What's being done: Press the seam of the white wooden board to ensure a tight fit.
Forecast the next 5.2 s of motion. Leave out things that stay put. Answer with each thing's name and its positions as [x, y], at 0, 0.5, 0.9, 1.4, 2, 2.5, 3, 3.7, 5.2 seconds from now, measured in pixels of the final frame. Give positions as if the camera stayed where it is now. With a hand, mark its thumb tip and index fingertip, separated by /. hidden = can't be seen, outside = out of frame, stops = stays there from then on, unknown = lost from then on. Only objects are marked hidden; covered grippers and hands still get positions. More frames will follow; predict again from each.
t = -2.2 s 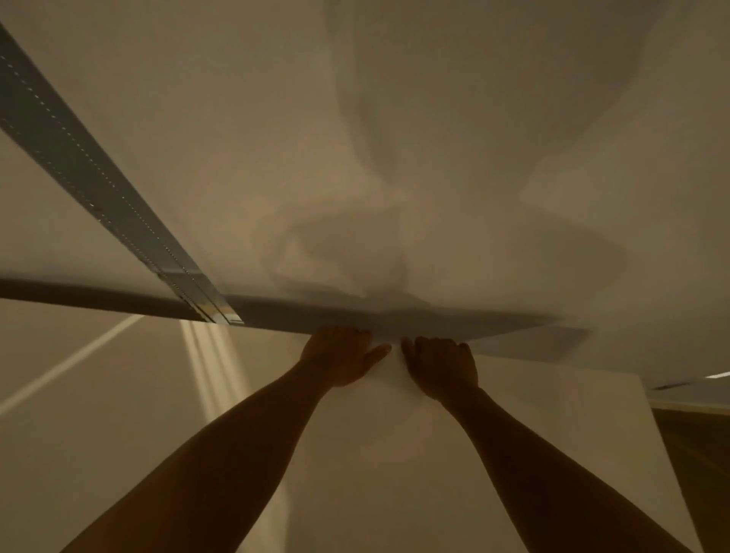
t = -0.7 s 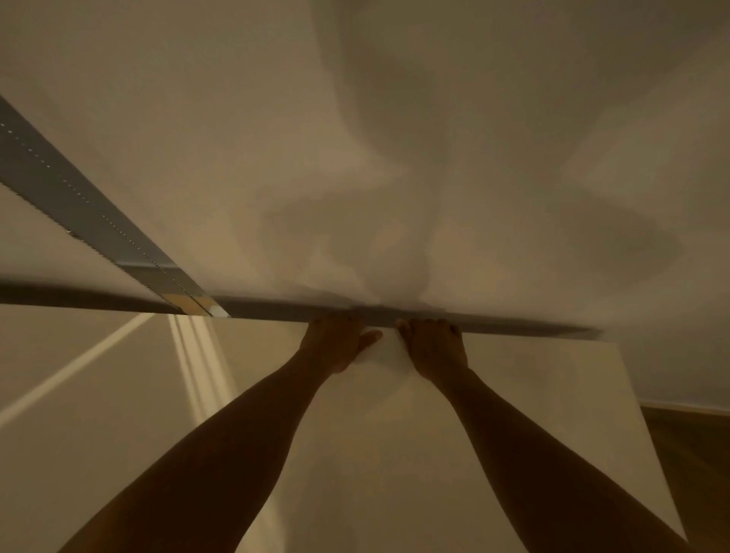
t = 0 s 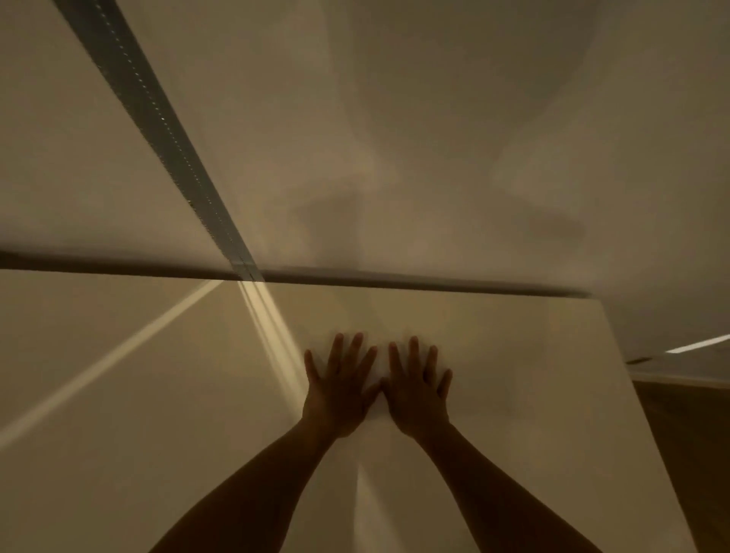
white wooden board: [291, 433] [267, 442] [251, 415] [251, 415] [251, 415] [252, 438] [247, 446] [243, 440] [260, 421]
left hand: [376, 387]/[368, 352] [204, 528]/[209, 464] outside outside outside outside outside outside outside
right hand: [385, 379]/[398, 344] [308, 538]/[333, 478] outside outside outside outside outside outside outside

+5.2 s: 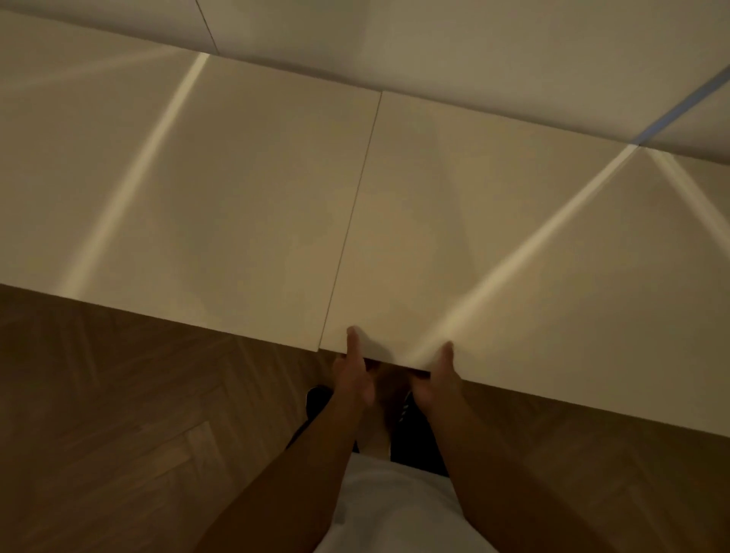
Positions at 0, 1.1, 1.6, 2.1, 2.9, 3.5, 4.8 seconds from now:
white wooden board: [610, 274] [618, 273] [607, 268] [554, 257] [554, 257] [554, 257] [566, 250]
left hand: [355, 327]/[360, 345] [355, 331]/[365, 351] [469, 374]/[453, 389] [722, 445]/[712, 458] outside outside outside
right hand: [439, 339]/[427, 361] [442, 345]/[419, 354] [564, 401]/[539, 400] outside outside outside outside

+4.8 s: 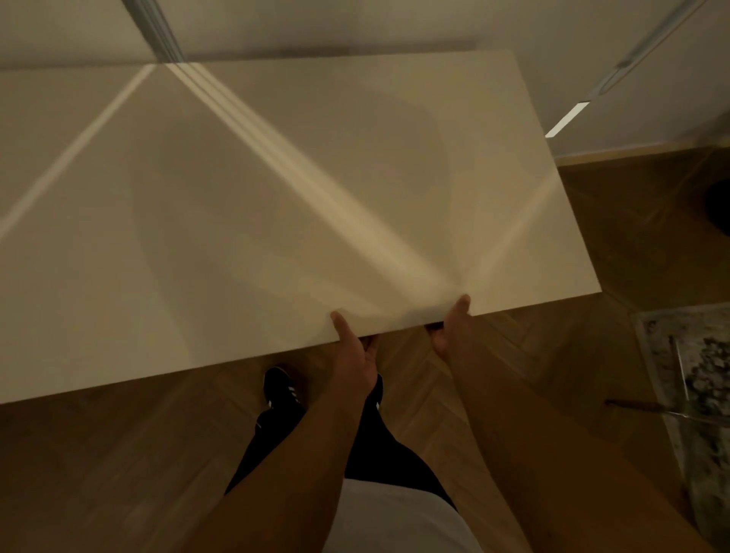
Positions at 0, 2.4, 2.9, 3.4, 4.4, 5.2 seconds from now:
white wooden board: [211, 200] [235, 210] [235, 210] [235, 210] outside outside
left hand: [343, 314]/[351, 320] outside outside outside outside outside
right hand: [461, 296]/[442, 297] [15, 445]/[34, 401] outside outside outside outside

